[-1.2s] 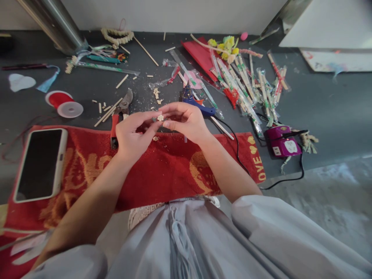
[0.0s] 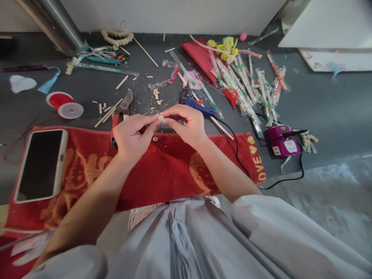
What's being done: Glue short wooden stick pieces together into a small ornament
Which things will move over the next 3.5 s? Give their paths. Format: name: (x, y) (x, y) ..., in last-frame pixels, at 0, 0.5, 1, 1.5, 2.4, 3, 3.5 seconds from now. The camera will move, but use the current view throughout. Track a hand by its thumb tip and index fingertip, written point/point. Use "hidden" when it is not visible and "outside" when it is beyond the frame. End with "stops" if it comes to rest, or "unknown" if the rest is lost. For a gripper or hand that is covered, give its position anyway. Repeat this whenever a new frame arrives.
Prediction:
left hand: (159, 121)/(161, 119) (160, 121)/(162, 121) (157, 119)/(157, 119) (159, 122)/(163, 119) (157, 121)/(159, 120) (162, 120)/(161, 121) (162, 125)/(158, 130)
right hand: (159, 120)/(158, 119) (159, 120)/(158, 120) (161, 121)/(158, 117) (161, 122)/(160, 120) (160, 124)/(159, 117) (162, 122)/(160, 117) (158, 129)/(155, 120)

